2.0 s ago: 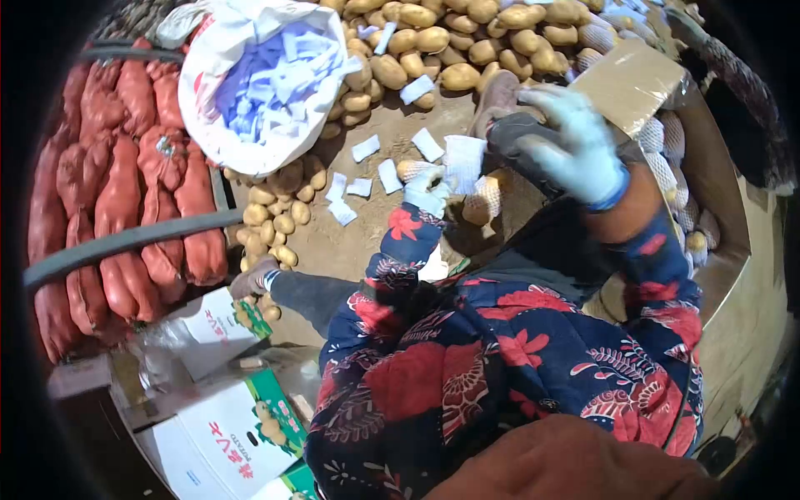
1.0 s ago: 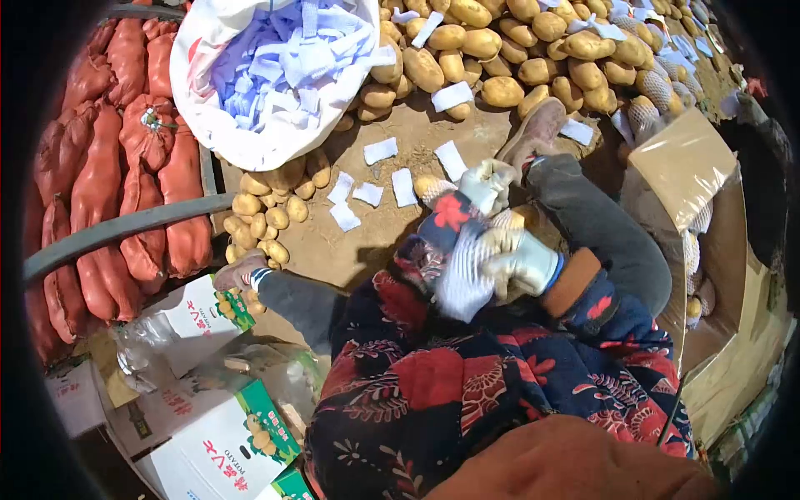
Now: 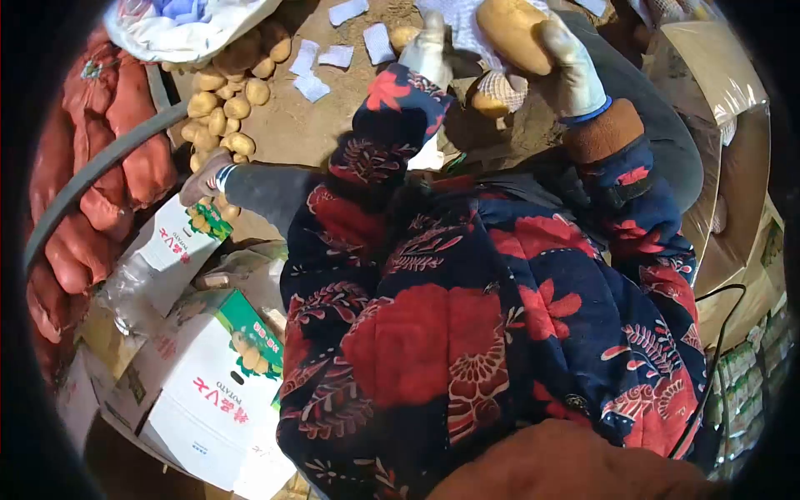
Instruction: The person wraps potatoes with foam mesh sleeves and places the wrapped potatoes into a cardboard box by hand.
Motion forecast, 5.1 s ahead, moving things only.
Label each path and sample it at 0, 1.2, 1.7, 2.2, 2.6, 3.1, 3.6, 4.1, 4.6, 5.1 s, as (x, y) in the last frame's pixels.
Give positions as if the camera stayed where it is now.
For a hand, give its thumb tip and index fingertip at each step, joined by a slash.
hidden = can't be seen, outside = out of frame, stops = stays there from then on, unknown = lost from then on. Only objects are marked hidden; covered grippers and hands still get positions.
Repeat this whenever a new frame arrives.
white foam mesh sleeve: (444, 14) (444, 14) (445, 9) (459, 16) (466, 53) (464, 69) (450, 98) (453, 171) (434, 97) (404, 103)
large yellow potato: (276, 40) (276, 40) (276, 40) (276, 40) (276, 40) (276, 40) (276, 40) (276, 45) (276, 50) (426, 76)
white foam mesh sleeve: (438, 10) (453, 93) stops
left hand: (471, 29)/(475, 34) (450, 82)/(448, 75) (449, 23)/(454, 1) (451, 18)/(443, 11) (489, 58)/(474, 51) (457, 57)/(475, 48) (475, 98)/(474, 92) (251, 49)/(237, 55) (279, 54)/(265, 58) (382, 66)/(397, 55)

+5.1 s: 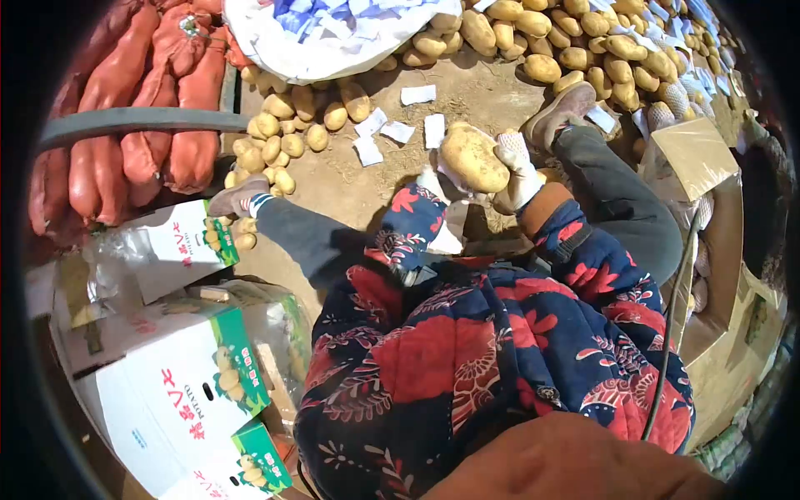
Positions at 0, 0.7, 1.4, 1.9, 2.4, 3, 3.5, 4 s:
white foam mesh sleeve: (452, 175) (689, 198) hidden hidden hidden hidden hidden hidden
large yellow potato: (474, 157) (621, 151) hidden hidden hidden hidden hidden hidden
white foam mesh sleeve: (434, 130) (434, 130) (434, 130) (434, 130) (435, 132) (442, 136) (480, 156) (506, 176)
large yellow potato: (541, 67) (541, 67) (541, 67) (535, 66) (516, 83) (482, 114) (495, 129) (476, 163)
left hand: (451, 139)/(460, 135) (516, 174)/(510, 167) (464, 178)/(460, 171) (434, 154)/(434, 128) (439, 141)/(438, 140) (428, 135)/(421, 121) (469, 147)/(471, 133) (462, 141)/(481, 140)
right hand: (499, 144)/(474, 137) (691, 194)/(700, 162) (691, 171)/(692, 159) (539, 74)/(534, 49) (527, 70)/(524, 51) (505, 112)/(503, 95) (495, 156)/(526, 117) (554, 171)/(519, 139)

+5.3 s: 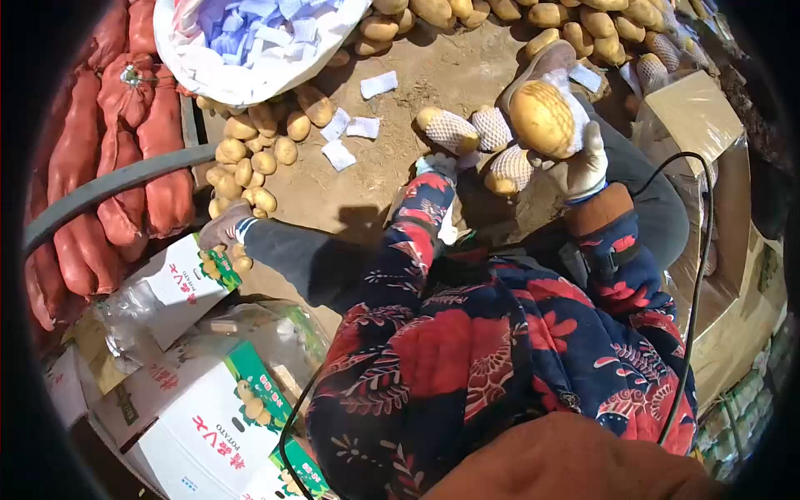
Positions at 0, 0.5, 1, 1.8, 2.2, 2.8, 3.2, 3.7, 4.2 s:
white foam mesh sleeve: (569, 110) (525, 123) (515, 118) (524, 121) (718, 154) (693, 150) (761, 167) (717, 163) (691, 236)
large yellow potato: (542, 117) (500, 131) (486, 125) (480, 155) (714, 195) (690, 155) (692, 158) (692, 158) hidden
white foam mesh sleeve: (465, 160) (484, 133) (475, 125) (484, 155) (710, 195) (688, 153) (689, 155) (689, 155) hidden
left hand: (457, 164)/(449, 163) (484, 158)/(465, 143) (456, 139)/(439, 118) (434, 131)/(449, 120) (474, 141)/(480, 143) (462, 143)/(463, 147) (473, 143)/(475, 148) (452, 140)/(454, 144) (354, 194)/(352, 190)
right hand: (599, 122)/(548, 95) (506, 134)/(516, 104) (498, 131)/(515, 97) (542, 150)/(512, 129) (731, 209)/(721, 150) (698, 159)/(701, 146) (775, 202)/(771, 185) (728, 187)/(733, 180) (469, 155)/(449, 142)

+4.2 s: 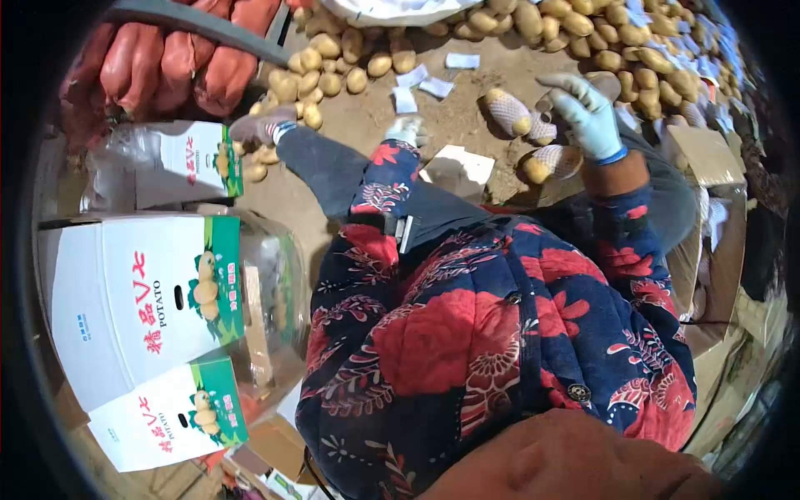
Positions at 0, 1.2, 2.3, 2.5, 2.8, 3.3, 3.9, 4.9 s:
white cardboard scrap: (458, 174) (292, 117) (478, 168) (471, 168) (522, 124) (507, 31) (512, 87) (466, 59)
white foam mesh sleeve: (404, 100) (404, 100) (404, 100) (404, 100) (418, 105) (460, 101) (470, 67) (397, 95)
white foam mesh sleeve: (436, 86) (436, 86) (436, 86) (436, 86) (436, 86) (461, 96) (471, 64) (402, 85)
white foam mesh sleeve: (412, 76) (412, 76) (412, 76) (412, 76) (412, 76) (412, 76) (415, 80) (392, 79)
white foam mesh sleeve: (462, 60) (462, 60) (462, 60) (462, 60) (462, 60) (462, 60) (483, 48) (482, 52)
potato in foam mesh: (506, 111) (506, 111) (506, 111) (506, 111) (525, 97) (502, 60) (524, 57) (524, 57)
left hand: (420, 122)/(417, 123) (265, 142)/(266, 131) (430, 112)/(419, 109) (418, 109)/(398, 100) (414, 108)/(407, 109) (446, 105)/(451, 100) (454, 70)/(458, 61) (394, 88)/(385, 86)
right hand: (554, 91)/(541, 79) (510, 128)/(506, 128) (488, 159)/(489, 147) (483, 157)/(479, 145) (536, 120)/(537, 113) (504, 25)/(508, 13) (523, 89)/(514, 75) (471, 66)/(472, 62)

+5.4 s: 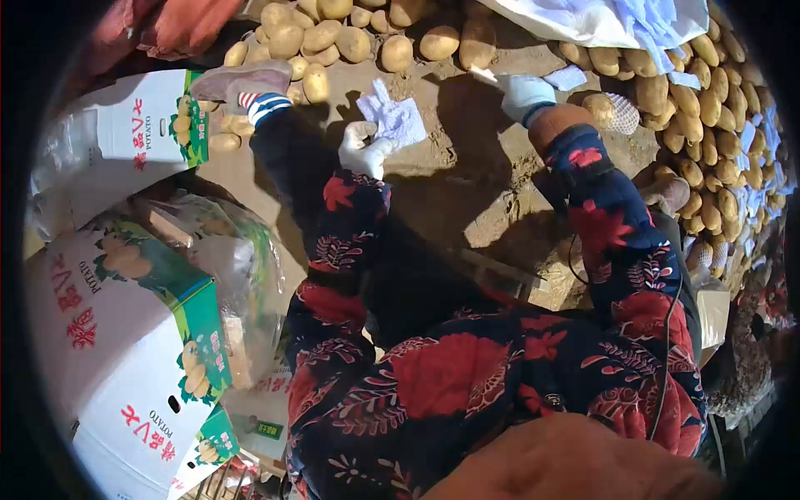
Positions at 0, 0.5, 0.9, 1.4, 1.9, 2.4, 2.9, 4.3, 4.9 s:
white cardboard scrap: (488, 79) (506, 139) (500, 174) (515, 181) (482, 216) (497, 204) stops
white foam mesh sleeve: (392, 121) (399, 117) (405, 116) (396, 114) (424, 109) (562, 160) (681, 247) (414, 108) (455, 109)
white foam mesh sleeve: (400, 121) (402, 111) (401, 109) (396, 107) (426, 106) (511, 110) (447, 91) stops
white foam mesh sleeve: (381, 106) (391, 98) (392, 99) (384, 97) (413, 97) (525, 106) (478, 103) stops
small yellow potato: (316, 84) (316, 84) (316, 84) (316, 84) (316, 84) (316, 84) (316, 84) (316, 84) (408, 100)
left hand: (393, 136)/(380, 124) (402, 129)/(387, 117) (405, 125)/(392, 116) (396, 119)/(382, 109) (410, 106)/(408, 94) (530, 160)/(528, 134) (506, 284)/(506, 268) (412, 80)/(421, 77) (408, 94)/(407, 97)
right hand: (507, 89)/(506, 83) (530, 163)/(529, 153) (515, 197)/(513, 189) (505, 202)/(500, 186) (485, 220)/(475, 206) (575, 172)/(583, 159) (674, 220)/(667, 197) (444, 89)/(412, 82) (455, 130)/(464, 101)

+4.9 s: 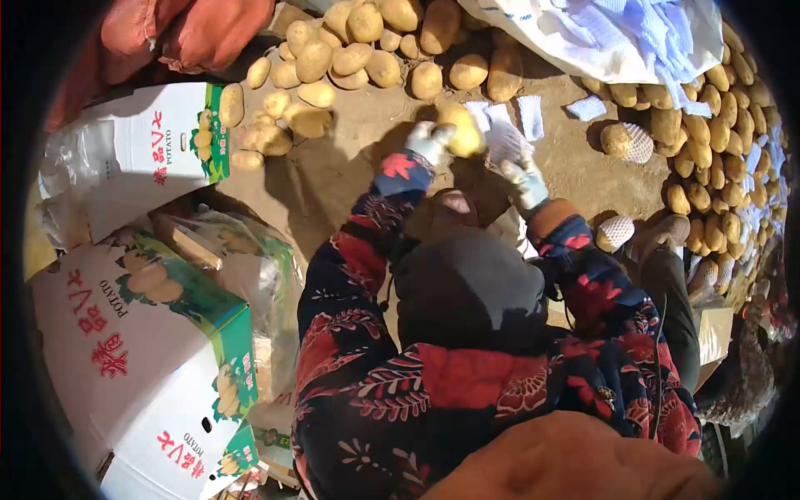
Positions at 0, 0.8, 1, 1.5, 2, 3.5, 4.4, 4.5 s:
white foam mesh sleeve: (505, 140) (541, 171) hidden hidden hidden (552, 219) hidden hidden
white foam mesh sleeve: (478, 115) (478, 115) (480, 126) (500, 168) (431, 211) (597, 185) stops
white foam mesh sleeve: (498, 115) (498, 115) (498, 115) (498, 115) (498, 115) (498, 115) (504, 166) (503, 161)
small yellow potato: (459, 129) (540, 174) (546, 207) (546, 207) (546, 207) (546, 207) hidden hidden
left hand: (453, 121)/(448, 122) (488, 131)/(468, 117) (476, 127)/(468, 123) (489, 161)/(492, 144) (377, 96)/(347, 98) (491, 152)/(489, 154) (496, 160)/(492, 142) (492, 160)/(488, 145)
right hand: (502, 159)/(507, 130) (541, 168)/(553, 147) (535, 150)/(538, 127) (499, 161)/(498, 153) (441, 204)/(434, 197) (556, 144)/(567, 124) (499, 148)/(502, 124) (497, 148)/(502, 121)

